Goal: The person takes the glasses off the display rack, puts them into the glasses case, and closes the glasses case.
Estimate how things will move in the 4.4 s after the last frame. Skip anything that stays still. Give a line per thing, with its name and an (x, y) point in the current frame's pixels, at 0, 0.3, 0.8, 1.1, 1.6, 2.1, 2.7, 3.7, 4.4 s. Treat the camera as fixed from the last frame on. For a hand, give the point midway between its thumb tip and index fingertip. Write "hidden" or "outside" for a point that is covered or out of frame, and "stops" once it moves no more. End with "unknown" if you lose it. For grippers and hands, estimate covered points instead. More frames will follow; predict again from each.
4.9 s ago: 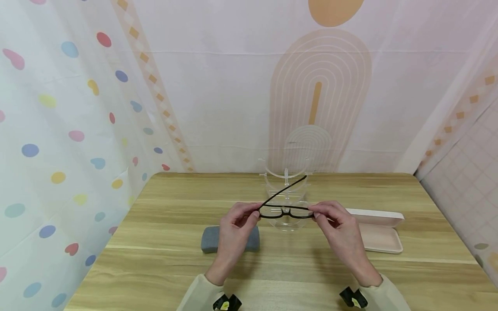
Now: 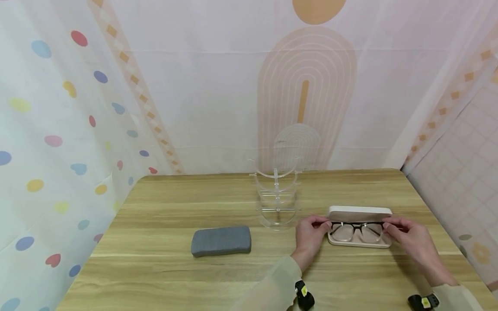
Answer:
left hand: (318, 222) (317, 224) (315, 225) (312, 215) (320, 208) (322, 211) (323, 215) (323, 225) (323, 230)
right hand: (370, 222) (369, 224) (373, 222) (383, 212) (369, 206) (369, 210) (367, 215) (369, 225) (370, 229)

